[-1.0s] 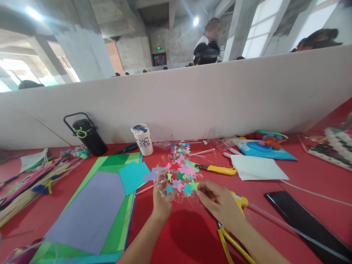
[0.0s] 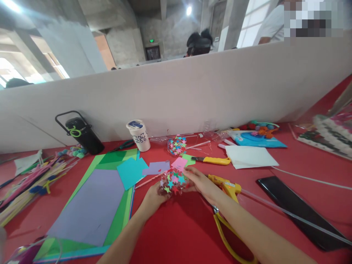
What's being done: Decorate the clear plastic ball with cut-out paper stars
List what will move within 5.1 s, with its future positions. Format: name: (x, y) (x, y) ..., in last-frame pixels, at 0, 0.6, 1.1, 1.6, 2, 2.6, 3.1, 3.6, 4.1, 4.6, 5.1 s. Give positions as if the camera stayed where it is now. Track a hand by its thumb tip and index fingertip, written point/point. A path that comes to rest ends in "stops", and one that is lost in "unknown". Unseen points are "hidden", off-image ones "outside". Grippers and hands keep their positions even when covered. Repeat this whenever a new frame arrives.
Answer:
clear plastic ball with paper stars: (173, 182) (175, 182) (178, 178) (178, 178) (178, 178) (178, 178) (178, 178) (173, 183) (176, 184) (180, 183) (179, 179)
yellow-handled scissors: (216, 211) (216, 211) (216, 211) (216, 210) (218, 208) (218, 203) (217, 206) stops
left hand: (171, 196)/(173, 185) (159, 191)/(159, 180) (159, 205)/(160, 210) (170, 244)/(172, 215) (168, 261)/(171, 214) (177, 249)/(177, 212) (167, 194)/(162, 178) (170, 199)/(163, 171) (168, 199)/(163, 170) (170, 203)/(167, 172) (165, 200)/(164, 175)
right hand: (182, 171)/(183, 171) (191, 168)/(190, 168) (204, 188)/(210, 202) (229, 236)/(218, 225) (232, 230)/(217, 219) (234, 215)/(223, 213) (207, 205)/(200, 198) (196, 169)/(190, 167) (196, 170)/(191, 169) (194, 167)/(190, 166) (191, 167)/(189, 164)

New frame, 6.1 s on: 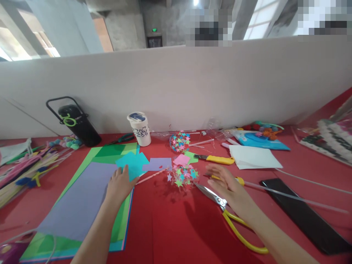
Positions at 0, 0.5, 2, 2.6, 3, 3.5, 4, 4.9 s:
turquoise paper piece: (134, 164) (131, 162) (91, 197) (104, 204) (101, 200) (92, 186) (101, 200) (99, 189)
medium green paper sheet: (118, 226) (118, 226) (118, 226) (119, 166) (124, 185) (81, 210) (117, 164) (109, 164)
left hand: (136, 175)/(126, 165) (135, 172)/(136, 175) (69, 226)/(72, 216) (100, 241)/(109, 219) (99, 237)/(105, 214) (79, 228)/(76, 240) (90, 232)/(99, 214) (77, 229)/(88, 208)
right hand: (208, 177)/(208, 169) (207, 180)/(204, 172) (105, 247)/(112, 221) (117, 230)/(110, 232) (111, 235)/(100, 229) (112, 249)/(116, 225) (113, 248)/(117, 242) (103, 226)/(101, 222)

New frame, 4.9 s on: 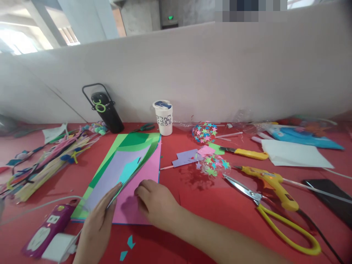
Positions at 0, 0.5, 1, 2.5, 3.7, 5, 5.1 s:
turquoise paper piece: (130, 170) (137, 195) (142, 201) (150, 200) (128, 190) (147, 192) (147, 192)
large purple paper sheet: (112, 175) (114, 180) (115, 192) (137, 185) (111, 177) (118, 171) (118, 171)
dark green paper sheet: (132, 140) (132, 140) hidden (96, 169) (82, 156) (227, 254) (212, 249)
medium green paper sheet: (137, 148) (146, 151) (135, 156) (154, 161) (146, 149) (145, 146) (145, 146)
light green paper sheet: (152, 139) (137, 136) stops
left hand: (117, 201)/(123, 185) (124, 220)/(136, 210) (141, 228)/(150, 222) (168, 241)/(170, 232) (127, 215)/(138, 202) (207, 205)/(202, 211) (202, 204)/(196, 210)
right hand: (138, 201)/(135, 198) (157, 180)/(159, 181) unknown

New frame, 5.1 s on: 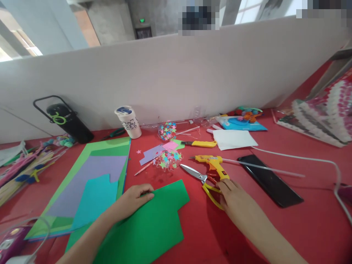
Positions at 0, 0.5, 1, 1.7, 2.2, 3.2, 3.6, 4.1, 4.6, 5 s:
dark green paper sheet: (142, 225) (142, 230) (138, 216) (122, 215) (123, 220) (126, 222) (125, 224) (121, 222) (122, 223) (122, 228)
pink pencil: (145, 168) (145, 168) (149, 165) (161, 213) (191, 209) (210, 196) (207, 204) (188, 203) (197, 212) (208, 192)
yellow-handled scissors: (203, 179) (201, 178) (196, 178) stops
left hand: (155, 194)/(153, 200) (161, 202)/(162, 200) (145, 171)/(145, 171) (160, 221)/(157, 232) (166, 228)/(167, 195) (167, 231)/(165, 199) (181, 236)/(182, 201) (180, 236)/(181, 206) (182, 226)/(178, 204) (182, 229)/(180, 206)
right hand: (222, 193)/(214, 191) (223, 195)/(214, 189) (177, 200)/(177, 203) (167, 203)/(161, 203) (186, 206)/(179, 198) (194, 191)/(190, 188) (206, 194)/(191, 187) (179, 212)/(176, 189) (181, 196)/(177, 197) (187, 184)/(187, 189)

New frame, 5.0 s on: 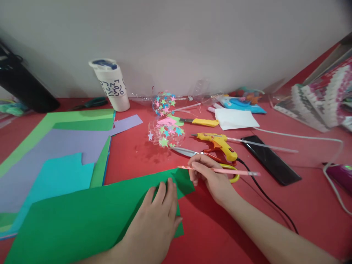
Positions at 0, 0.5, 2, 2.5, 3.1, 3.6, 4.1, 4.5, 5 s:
dark green paper sheet: (102, 220) (105, 214) (107, 206) (108, 205) stops
pink pencil: (219, 171) (228, 184) (223, 176) (225, 175) (221, 177) (221, 177) (222, 176) (222, 176) (224, 177)
left hand: (182, 214)/(178, 188) (179, 213)/(180, 191) (181, 209)/(179, 193) stops
right hand: (191, 162)/(191, 168) (192, 175)/(194, 176) (190, 175)/(192, 179) (192, 176)/(195, 179) (192, 178)/(194, 184) (192, 178)/(194, 183) (191, 173)/(193, 178) (192, 172)/(194, 178) (194, 173)/(195, 179)

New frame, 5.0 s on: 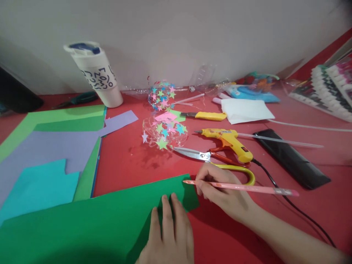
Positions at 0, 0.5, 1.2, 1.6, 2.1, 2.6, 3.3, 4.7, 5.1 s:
pink pencil: (240, 188) (244, 186) (244, 185) (241, 187) (236, 189) (233, 191) (241, 193) (251, 191) (253, 191)
right hand: (200, 181)/(202, 189) (204, 183)/(206, 192) (206, 184)/(206, 192) (203, 185)/(204, 192) (195, 184)/(198, 191) (192, 184)/(195, 192) (196, 182)/(200, 192) (206, 181)/(207, 190) (207, 182)/(208, 190)

